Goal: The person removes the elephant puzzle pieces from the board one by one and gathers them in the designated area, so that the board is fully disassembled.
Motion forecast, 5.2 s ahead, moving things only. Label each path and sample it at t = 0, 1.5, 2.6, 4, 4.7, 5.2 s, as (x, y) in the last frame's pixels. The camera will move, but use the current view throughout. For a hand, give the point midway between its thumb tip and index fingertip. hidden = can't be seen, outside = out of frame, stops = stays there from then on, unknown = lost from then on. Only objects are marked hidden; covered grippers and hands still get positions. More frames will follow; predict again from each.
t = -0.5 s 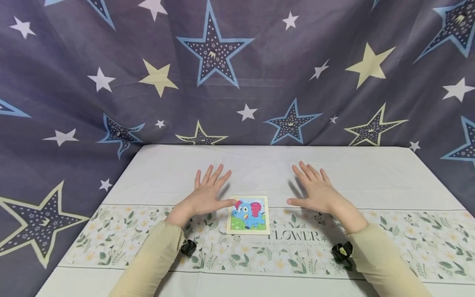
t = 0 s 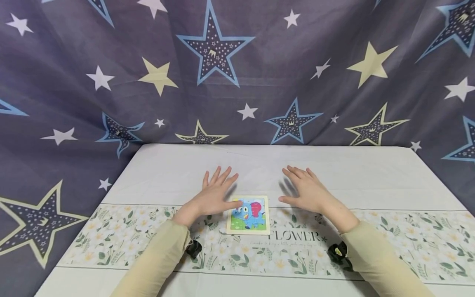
left hand: (236, 187) (247, 206) (249, 206) stops
right hand: (276, 182) (256, 203) stops

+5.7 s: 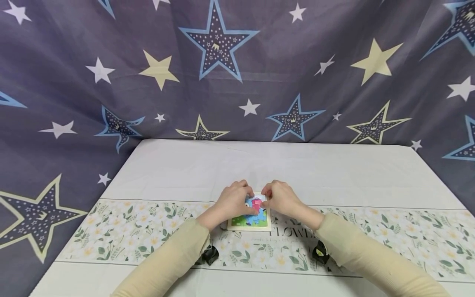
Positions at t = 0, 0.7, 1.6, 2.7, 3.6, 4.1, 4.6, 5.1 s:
pale blue and pink corner puzzle piece: (260, 199) (260, 198) (258, 198) (266, 198) (282, 190) (290, 187) stops
right hand: (257, 200) (256, 199) (257, 196) (264, 193) (281, 185) (289, 182) stops

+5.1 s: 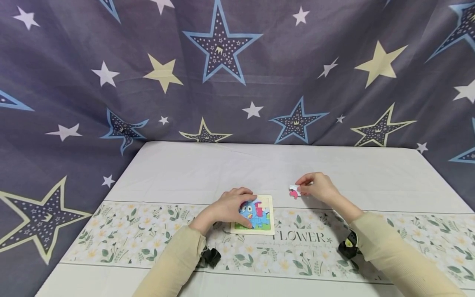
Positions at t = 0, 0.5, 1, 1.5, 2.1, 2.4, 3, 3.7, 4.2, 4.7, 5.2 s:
right hand: (292, 187) (291, 188) (290, 189) (290, 189) (290, 188) (287, 188) (274, 193) (262, 207) (260, 210) stops

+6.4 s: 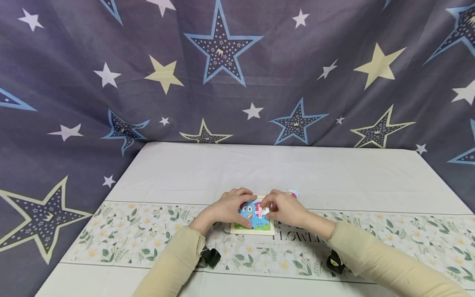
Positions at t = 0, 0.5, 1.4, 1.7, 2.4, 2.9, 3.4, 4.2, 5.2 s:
pink and blue edge puzzle piece: (263, 211) (262, 211) (262, 211) (263, 210) (267, 209) (273, 208) (281, 209) (296, 209) (297, 210)
right hand: (258, 211) (257, 212) (258, 212) (258, 211) (264, 207) (270, 205) (278, 205) (291, 205) (295, 207)

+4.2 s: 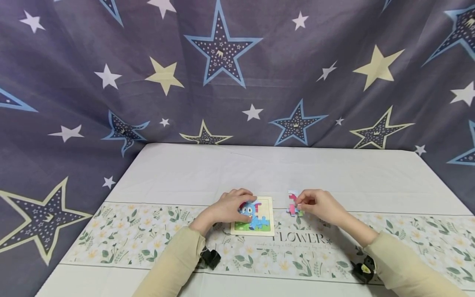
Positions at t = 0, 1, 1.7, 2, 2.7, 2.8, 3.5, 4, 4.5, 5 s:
right hand: (291, 206) (295, 208) (293, 208) (293, 209) (293, 209) (294, 209) (283, 205) (262, 212) (257, 221) (258, 223)

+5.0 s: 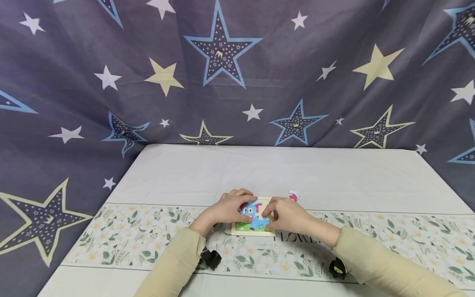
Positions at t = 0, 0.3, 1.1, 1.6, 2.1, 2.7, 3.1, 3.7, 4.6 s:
blue and green corner puzzle piece: (263, 224) (263, 224) (264, 223) (265, 222) (265, 223) (270, 221) (281, 222) (292, 225) (304, 229)
right hand: (258, 223) (259, 224) (259, 223) (260, 221) (261, 219) (267, 215) (278, 216) (288, 219) (299, 222)

